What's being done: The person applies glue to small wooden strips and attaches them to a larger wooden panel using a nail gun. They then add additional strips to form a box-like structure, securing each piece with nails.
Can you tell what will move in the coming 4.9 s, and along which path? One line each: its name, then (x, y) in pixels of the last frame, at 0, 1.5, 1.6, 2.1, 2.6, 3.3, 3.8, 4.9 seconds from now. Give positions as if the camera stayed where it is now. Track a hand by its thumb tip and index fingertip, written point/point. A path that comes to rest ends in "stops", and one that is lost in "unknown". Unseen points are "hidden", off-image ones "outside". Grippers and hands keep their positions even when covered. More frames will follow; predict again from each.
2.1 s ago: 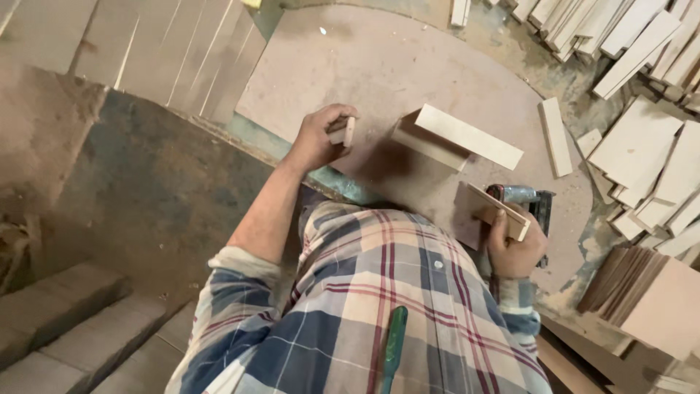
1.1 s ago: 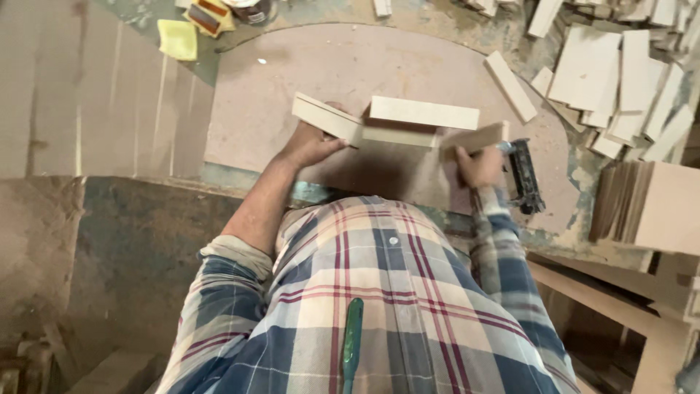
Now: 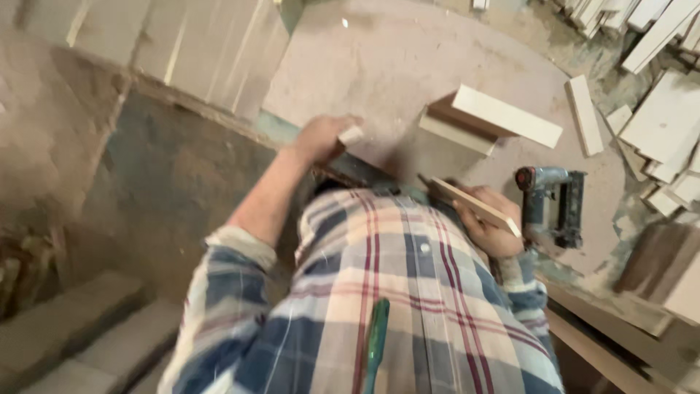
grooved wooden strip: (350, 136) (412, 143) (401, 138) (396, 146) (412, 165) (431, 195) (412, 125) (396, 125)
grooved wooden strip: (472, 205) (488, 193) (503, 251) (506, 282) (515, 243) (499, 206) (517, 196) (517, 185)
left hand: (353, 130)/(357, 114) (426, 152)/(440, 131) (426, 149)/(437, 131) (421, 134)/(434, 125) (449, 151)/(453, 133) (463, 178)/(474, 151) (411, 153)/(405, 150) (405, 108)/(422, 125)
right hand: (459, 209)/(464, 201) (468, 196)/(471, 174) (480, 204)/(492, 189) (476, 211)/(479, 196) (482, 198)/(484, 189) (472, 191)/(481, 163) (491, 194)/(494, 186) (582, 195)/(618, 193)

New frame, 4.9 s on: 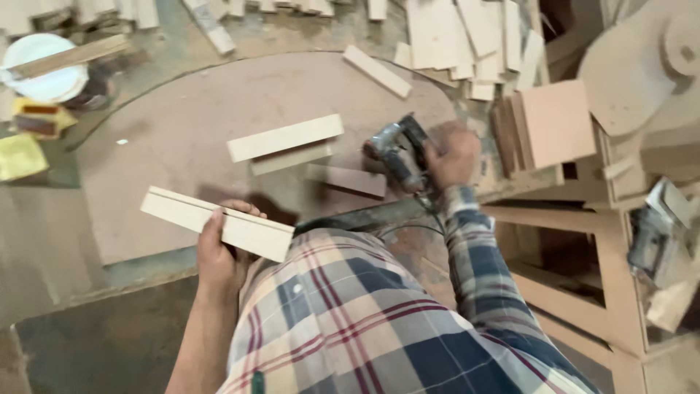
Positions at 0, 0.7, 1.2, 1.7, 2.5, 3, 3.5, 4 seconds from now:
grooved wooden strip: (218, 223) (225, 198) (256, 184) (253, 178) (136, 159) (176, 216) (195, 215) (233, 188)
grooved wooden strip: (347, 180) (347, 180) (347, 180) (347, 180) (347, 180) (347, 180) (347, 180) (347, 198)
square brown MDF sheet: (558, 123) (510, 131) (372, 123) (392, 120) (401, 155) (534, 129) (528, 158) (528, 158)
left hand: (213, 205)/(242, 205) (203, 201)/(257, 187) (269, 190)/(287, 192) (270, 190)/(285, 174) (107, 176)/(185, 141) (204, 221)/(201, 204) (217, 222)/(196, 198) (247, 197)/(231, 173)
right hand: (426, 143)/(446, 124) (569, 167)/(562, 171) (410, 200)/(432, 193) (345, 215)/(328, 211) (366, 217)/(365, 196) (513, 159)/(507, 163) (394, 194)/(402, 189) (367, 207)/(360, 181)

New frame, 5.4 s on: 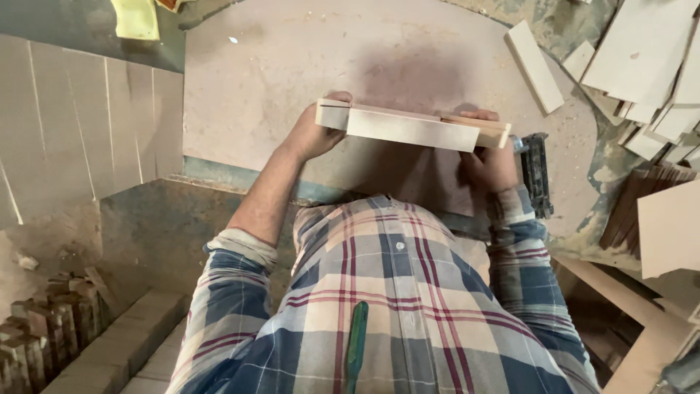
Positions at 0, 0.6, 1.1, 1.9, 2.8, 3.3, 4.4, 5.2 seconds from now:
grooved wooden strip: (332, 114) (335, 106) (341, 105) (355, 113) (349, 117) (349, 114) (352, 97) (363, 105)
grooved wooden strip: (479, 129) (484, 132) (472, 119) (458, 141) (477, 120) (491, 105) (506, 125) (494, 129)
wooden panel with attached side strips: (411, 128) (410, 121) (405, 115) (422, 123) (409, 126) (408, 125) (430, 120) (435, 124)
left hand: (347, 128)/(351, 107) (347, 126)/(351, 94) (342, 121)/(357, 103) (349, 117)/(353, 91) (350, 128)/(355, 91) (351, 137)/(349, 90) (361, 96)/(358, 86) (369, 101)/(367, 89)
right hand: (458, 139)/(464, 117) (457, 140)/(462, 113) (447, 136)/(450, 111) (450, 141)/(450, 122) (465, 86)/(483, 45) (526, 70)/(520, 56) (477, 134)/(484, 133) (466, 136)/(469, 136)

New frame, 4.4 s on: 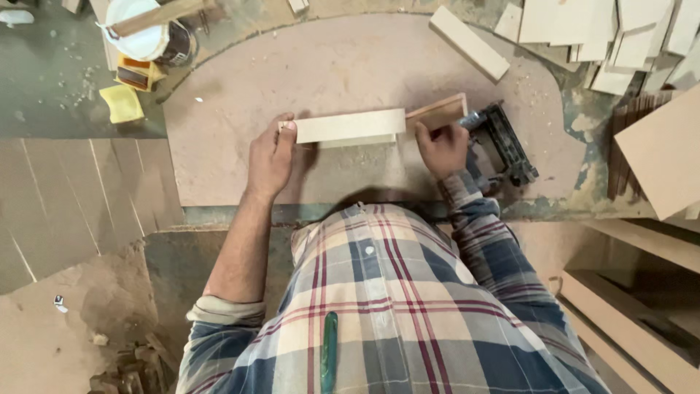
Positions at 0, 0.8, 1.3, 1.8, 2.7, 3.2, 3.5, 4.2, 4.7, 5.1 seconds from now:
grooved wooden strip: (287, 129) (294, 134) (292, 134) (292, 134) (317, 128) (304, 113) (314, 170) (317, 157) (318, 164) (320, 162)
grooved wooden strip: (436, 113) (425, 120) (423, 121) (422, 123) (414, 124) (414, 130) (423, 164) (424, 147) stops
wooden panel with attached side strips: (350, 129) (357, 132) (356, 131) (355, 133) (367, 128) (358, 115) (364, 154) (366, 142) (367, 151) (369, 152)
left hand: (290, 126)/(292, 118) (299, 128)/(301, 118) (302, 128)/(303, 117) (297, 127)/(304, 119) (342, 147)/(331, 115) (278, 128)/(272, 96) (302, 148)/(313, 141) (297, 138)/(322, 126) (308, 169)/(318, 142) (323, 162)/(325, 136)
right hand: (419, 128)/(427, 125) (408, 132)/(412, 131) (403, 133)/(405, 120) (401, 139)/(405, 124) (399, 146)/(403, 117) (414, 143)/(414, 111) (443, 115)/(422, 113) (437, 95)/(410, 90) (429, 148)/(414, 123) (419, 153)/(407, 126)

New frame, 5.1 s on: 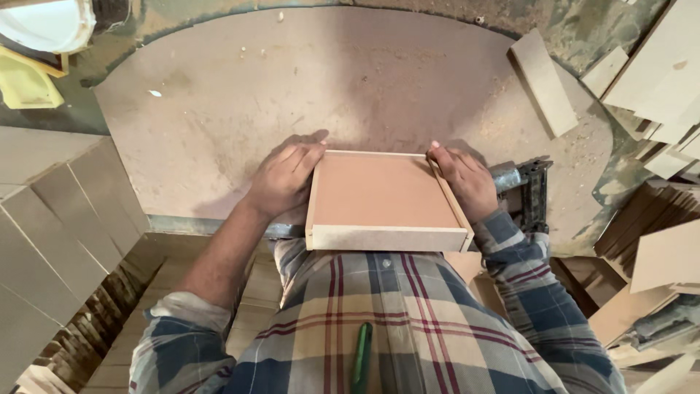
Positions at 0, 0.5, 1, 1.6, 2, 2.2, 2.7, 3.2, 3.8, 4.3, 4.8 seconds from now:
grooved wooden strip: (315, 197) (318, 201) (315, 204) (315, 204) (323, 198) (338, 144) (387, 125) (366, 181) (328, 285) (328, 282) (321, 290)
grooved wooden strip: (451, 200) (452, 204) (455, 200) (455, 200) (468, 202) (494, 214) (440, 251) (379, 205) (357, 296) (366, 281) (364, 289)
wooden panel with attached side strips: (383, 196) (384, 200) (384, 200) (384, 200) (396, 199) (418, 175) (420, 174) (361, 206) (342, 293) (346, 277) (339, 283)
left hand: (317, 174)/(324, 147) (317, 170)/(329, 144) (293, 180)/(295, 147) (270, 149)/(316, 100) (301, 156)/(336, 127) (306, 122)/(340, 127) (369, 106)/(377, 91) (345, 195)/(349, 175) (338, 283)/(332, 276) (333, 280)/(345, 284) (334, 283)/(343, 286)
right hand: (438, 176)/(435, 147) (438, 174)/(434, 147) (463, 166)/(456, 138) (498, 139)/(462, 114) (495, 142)/(443, 131) (525, 189)/(479, 173) (455, 217)/(453, 190) (393, 267)/(387, 243) (367, 304)/(368, 304) (379, 285)/(376, 285) (378, 284)/(379, 286)

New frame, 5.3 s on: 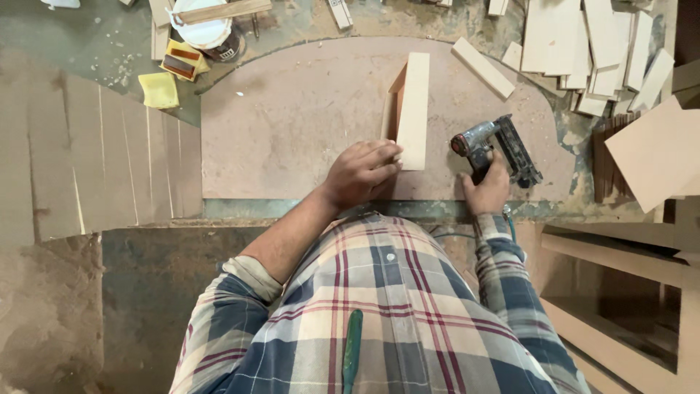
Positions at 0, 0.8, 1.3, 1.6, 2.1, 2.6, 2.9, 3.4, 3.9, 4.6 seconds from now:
grooved wooden strip: (415, 111) (416, 110) (417, 111) (416, 112) (423, 108) (423, 106) (424, 104) (426, 102) (361, 82) (401, 93)
wooden panel with attached side strips: (400, 106) (398, 110) (396, 109) (394, 110) (401, 107) (399, 106) (400, 104) (401, 101) (375, 95) (371, 112)
pneumatic nail gun: (494, 151) (488, 205) (479, 201) (476, 201) (489, 197) (478, 198) (478, 194) (474, 192) (487, 126) (478, 161)
left hand: (394, 173)/(396, 167) (411, 170)/(402, 169) (413, 172)/(403, 171) (414, 172)/(407, 170) (410, 171)/(414, 164) (411, 166)/(416, 163) (409, 171)/(420, 146) (408, 166)/(419, 139) (375, 148)/(356, 110) (355, 159)/(354, 144)
right hand: (462, 176)/(491, 149) (496, 193)/(483, 214) (488, 187)/(471, 209) (483, 186)/(475, 218) (498, 185)/(484, 215) (486, 186)/(476, 214) (487, 185)/(476, 213) (483, 182)/(472, 207) (466, 142)/(497, 126) (406, 157)/(408, 137)

